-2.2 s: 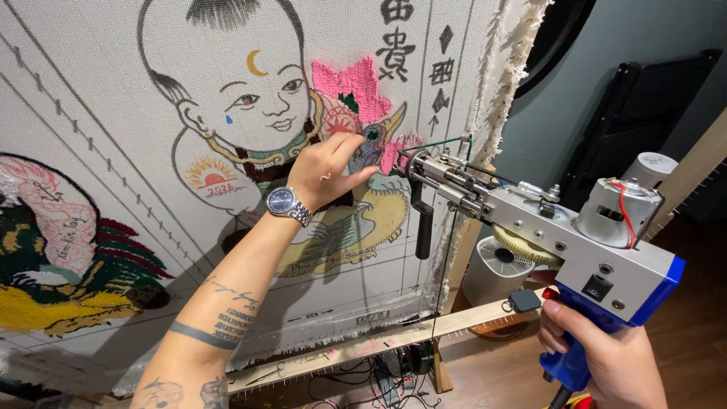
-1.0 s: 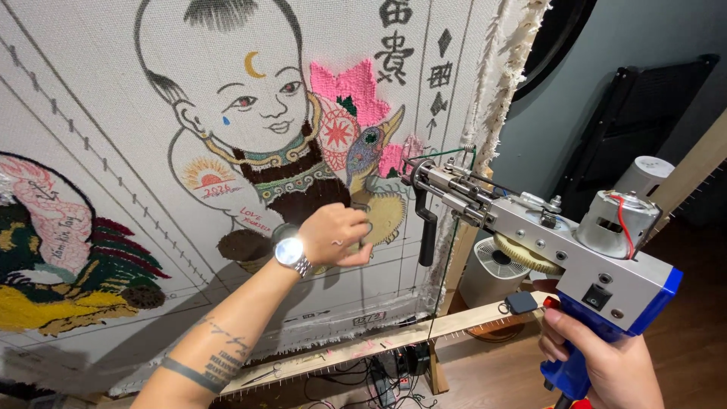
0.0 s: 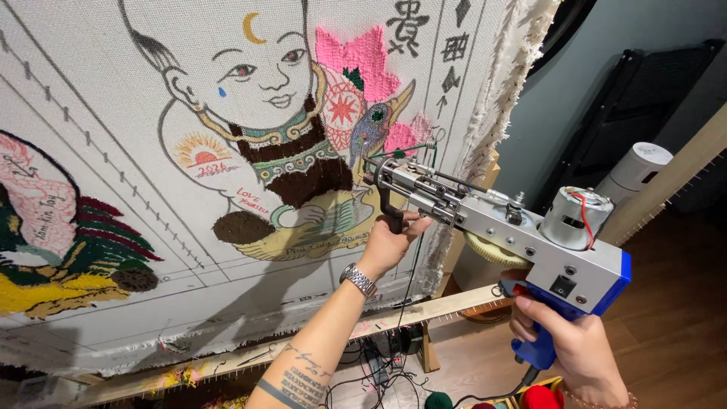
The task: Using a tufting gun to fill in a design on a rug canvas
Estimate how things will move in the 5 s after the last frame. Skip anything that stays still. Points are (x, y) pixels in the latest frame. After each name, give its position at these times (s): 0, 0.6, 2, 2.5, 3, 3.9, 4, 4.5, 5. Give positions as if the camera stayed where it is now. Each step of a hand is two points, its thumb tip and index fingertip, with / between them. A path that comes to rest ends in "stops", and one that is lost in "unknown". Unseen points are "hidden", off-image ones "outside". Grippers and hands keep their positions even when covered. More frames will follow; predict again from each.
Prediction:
silver and blue tufting gun: (525, 239) (526, 235) (512, 212) (456, 205) (438, 209) (539, 208) (550, 211) (569, 220) (568, 224)
left hand: (428, 221)/(423, 220) (424, 223)/(421, 226) (430, 191)/(424, 191) (393, 169)/(398, 171) (402, 165)/(403, 176) (428, 184)/(439, 192) (433, 185)/(443, 192) (360, 130)/(354, 116) (342, 121)/(362, 111)
right hand: (517, 299)/(525, 292) (518, 296)/(530, 288) (504, 270)/(506, 261) (476, 267)/(476, 243) (497, 262)/(478, 228) (531, 262)/(540, 277) (540, 265)/(552, 281) (562, 277)/(576, 254) (558, 282)/(569, 266)

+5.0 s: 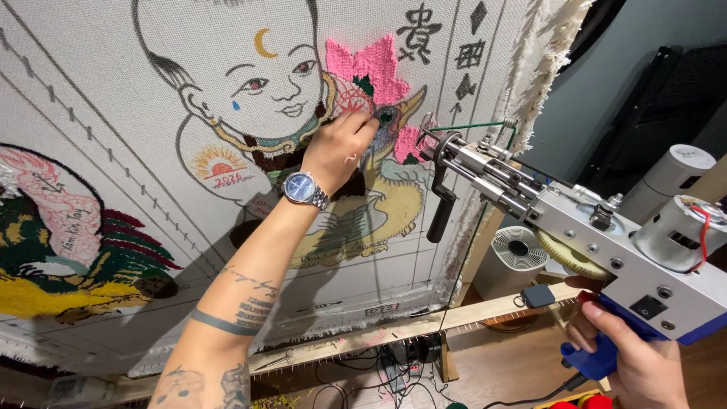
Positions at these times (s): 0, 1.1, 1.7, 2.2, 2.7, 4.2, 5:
silver and blue tufting gun: (596, 241) (606, 249) (593, 256) (581, 262) (563, 262) (518, 250) (491, 240)
left hand: (355, 133)/(374, 123) (373, 167)/(358, 176) (375, 136)/(366, 141) (371, 122)/(375, 116) (396, 196)/(392, 176) (434, 235)/(432, 231) (423, 219)/(420, 216)
right hand: (585, 303)/(598, 287) (597, 314)/(610, 296) (591, 323)/(602, 310) (582, 329)/(592, 312) (559, 326)/(564, 317) (508, 311)/(517, 307) (471, 295)/(477, 292)

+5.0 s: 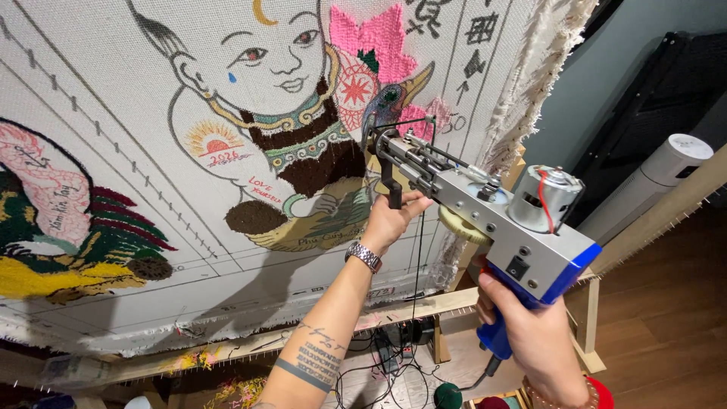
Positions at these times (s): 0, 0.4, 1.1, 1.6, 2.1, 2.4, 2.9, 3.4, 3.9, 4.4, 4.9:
silver and blue tufting gun: (500, 222) (474, 217) (490, 209) (552, 226) (522, 227) (514, 222) (478, 210) (475, 197) (523, 210) (589, 233) (584, 233)
left hand: (429, 200)/(425, 198) (422, 194)/(414, 185) (429, 188)/(418, 181) (452, 203)/(443, 204) (444, 213)/(431, 208) (441, 208)/(429, 204) (423, 189)/(412, 184) (423, 179)/(411, 173) (441, 194)/(438, 199) (427, 181)/(416, 174) (367, 134)/(366, 124)
right hand: (481, 276)/(486, 273) (457, 273)/(458, 274) (475, 260)/(478, 256) (543, 289)/(558, 282) (514, 288)/(522, 283) (504, 281)/(514, 281) (464, 261)/(462, 254) (457, 253)/(454, 248) (513, 271)/(519, 266) (574, 303)/(587, 295) (574, 305)/(555, 279)

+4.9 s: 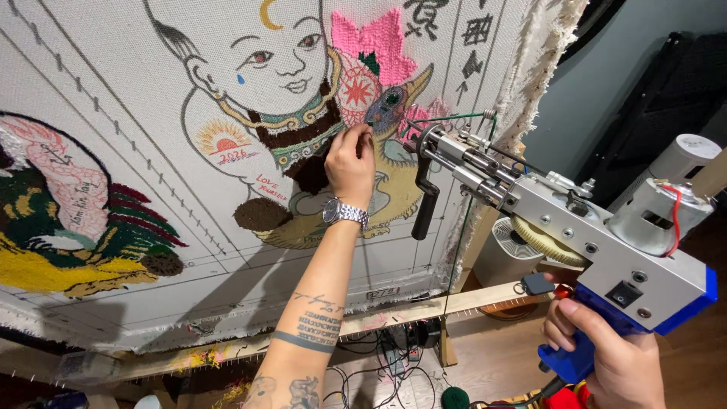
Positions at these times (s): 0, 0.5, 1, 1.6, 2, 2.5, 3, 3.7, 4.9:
silver and blue tufting gun: (574, 229) (569, 218) (570, 222) (566, 223) (555, 220) (560, 221) (551, 231) (529, 219) (464, 203)
left hand: (366, 136)/(365, 127) (370, 152)/(367, 145) (377, 127)/(373, 125) (368, 141)/(366, 139) (370, 157)/(367, 151) (360, 148)/(359, 154) (422, 209)/(418, 204) (439, 203)/(439, 206) (421, 182)/(410, 181)
right hand: (564, 300)/(547, 275) (560, 291)/(567, 290) (561, 297)/(565, 296) (560, 297)/(561, 302) (551, 293)/(559, 287) (555, 298)/(560, 296) (547, 300)/(557, 291) (521, 284)/(533, 279) (452, 260)/(453, 252)

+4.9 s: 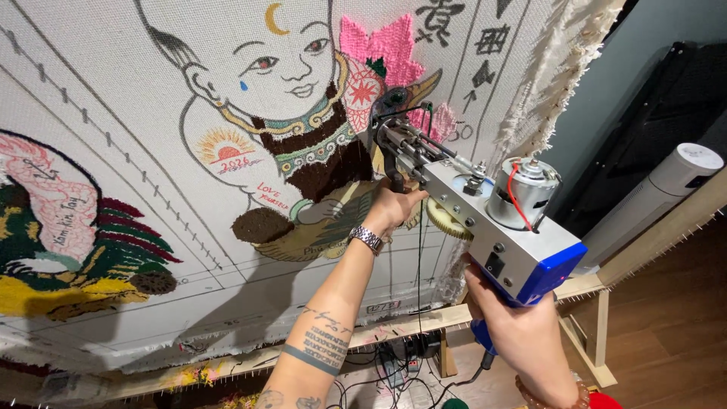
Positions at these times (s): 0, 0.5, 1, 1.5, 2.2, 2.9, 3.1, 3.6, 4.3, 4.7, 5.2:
silver and blue tufting gun: (477, 214) (479, 207) (536, 229) (571, 248) (553, 241) (502, 217) (493, 213) (489, 204) (557, 238) (558, 244) (540, 233)
left hand: (429, 192)/(416, 190) (431, 185)/(416, 175) (453, 211)/(448, 205) (469, 227)/(464, 230) (459, 225)/(462, 226) (443, 199)/(437, 193) (439, 193)/(433, 192) (436, 185)/(431, 179) (462, 218)/(463, 218) (468, 227)/(464, 225) (460, 219)/(456, 218)
right hand: (471, 277)/(470, 267) (468, 268)/(465, 266) (529, 292)/(529, 286) (568, 320)/(576, 313) (551, 313)/(554, 297) (494, 279)/(493, 267) (483, 273)/(485, 276) (480, 265)/(475, 258) (554, 307)/(565, 303) (557, 316)/(569, 316) (536, 299)/(536, 291)

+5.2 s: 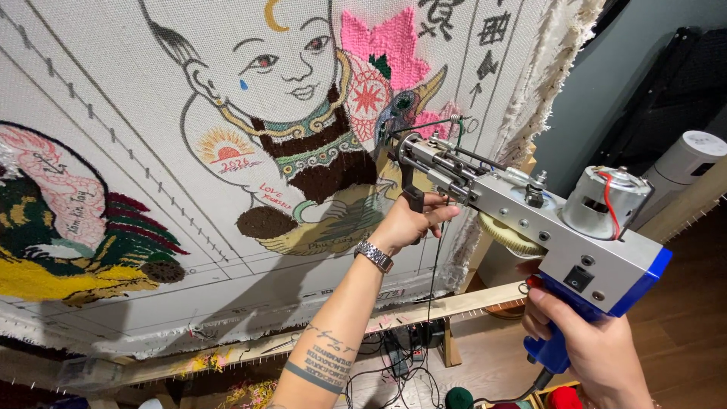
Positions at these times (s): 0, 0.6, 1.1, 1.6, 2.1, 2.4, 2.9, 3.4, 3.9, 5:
silver and blue tufting gun: (538, 224) (494, 200) (504, 196) (564, 220) (574, 230) (591, 229) (588, 233) (577, 229) (579, 233) (570, 245)
left hand: (459, 210)/(455, 209) (440, 183)/(431, 180) (446, 179)/(439, 177) (466, 203)/(471, 204) (470, 208)/(468, 214) (461, 203)/(451, 183) (388, 129)/(382, 109) (384, 134)/(380, 126) (387, 128)/(386, 126) (393, 195)/(401, 186)
right hand: (532, 290)/(532, 282) (490, 259)/(489, 260) (495, 257)/(492, 246) (565, 285)/(568, 277) (572, 295)/(579, 285) (587, 297)/(595, 293) (587, 300)/(589, 293) (576, 298)/(564, 283) (579, 303)/(564, 287) (576, 314)/(560, 292)

